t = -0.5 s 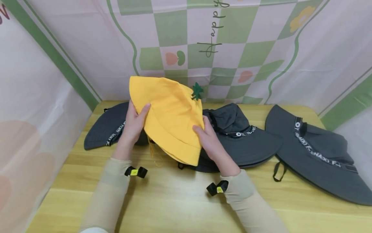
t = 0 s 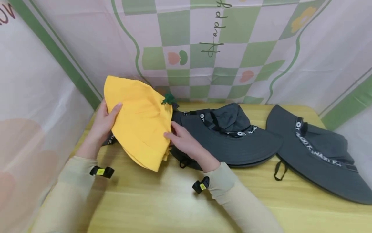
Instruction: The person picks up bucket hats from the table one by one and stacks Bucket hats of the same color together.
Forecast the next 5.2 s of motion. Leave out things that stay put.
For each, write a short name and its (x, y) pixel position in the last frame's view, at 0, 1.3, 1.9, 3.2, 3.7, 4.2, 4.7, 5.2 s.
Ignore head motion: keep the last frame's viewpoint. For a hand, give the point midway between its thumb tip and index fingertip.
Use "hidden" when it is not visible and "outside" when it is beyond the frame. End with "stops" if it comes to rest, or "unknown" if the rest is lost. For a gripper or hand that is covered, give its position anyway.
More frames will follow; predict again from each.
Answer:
stack of yellow bucket hats: (139, 122) (97, 126) (100, 129) (97, 125) stops
dark gray bucket hat: (109, 139) (109, 139) (109, 139) (145, 118) (146, 116) (148, 115) (164, 111) (182, 104)
left hand: (126, 99) (96, 99) (102, 104) (133, 129) (135, 134) (131, 128) (140, 127) (162, 127)
right hand: (171, 128) (127, 146) (131, 146) (158, 136) (157, 129) (163, 116) (186, 96) (204, 85)

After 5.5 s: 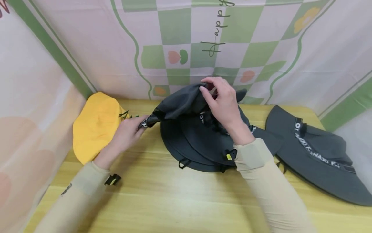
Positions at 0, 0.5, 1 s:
dark gray bucket hat: (186, 102) (172, 110) (172, 117)
left hand: (156, 122) (139, 115) (141, 114)
right hand: (209, 85) (215, 105) (220, 109)

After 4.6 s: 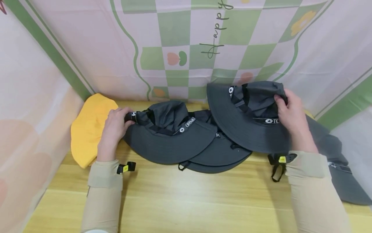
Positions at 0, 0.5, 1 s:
dark gray bucket hat: (169, 131) (171, 130) (176, 130)
dark gray bucket hat: (254, 117) (259, 112) (268, 107)
left hand: (140, 117) (144, 117) (149, 116)
right hand: (283, 94) (291, 90) (301, 83)

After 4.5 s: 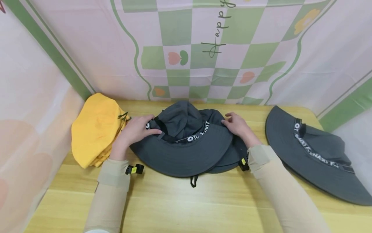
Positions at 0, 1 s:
dark gray bucket hat: (228, 144) (234, 122)
right hand: (232, 117) (258, 103)

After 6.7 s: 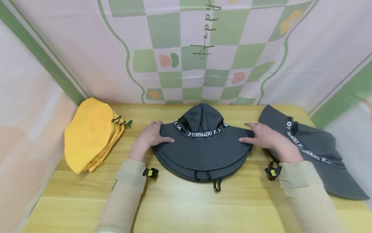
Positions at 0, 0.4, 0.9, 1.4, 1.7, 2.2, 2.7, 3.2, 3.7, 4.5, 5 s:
dark gray bucket hat: (310, 150) (310, 150) (310, 150) (306, 151) (306, 151) (304, 150) (306, 148) (307, 134) (315, 123) (310, 108) (268, 114)
right hand: (250, 131) (290, 127) (319, 131) (323, 139) (324, 139) (327, 135) (334, 129) (343, 109) (350, 92) (349, 70) (289, 78)

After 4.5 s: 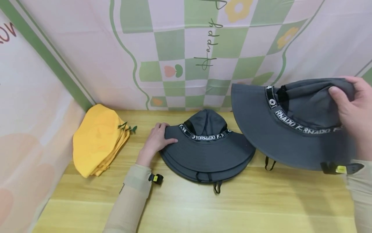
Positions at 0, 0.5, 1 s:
dark gray bucket hat: (299, 124) (267, 128) (244, 130)
right hand: (341, 82) (286, 88) (257, 92)

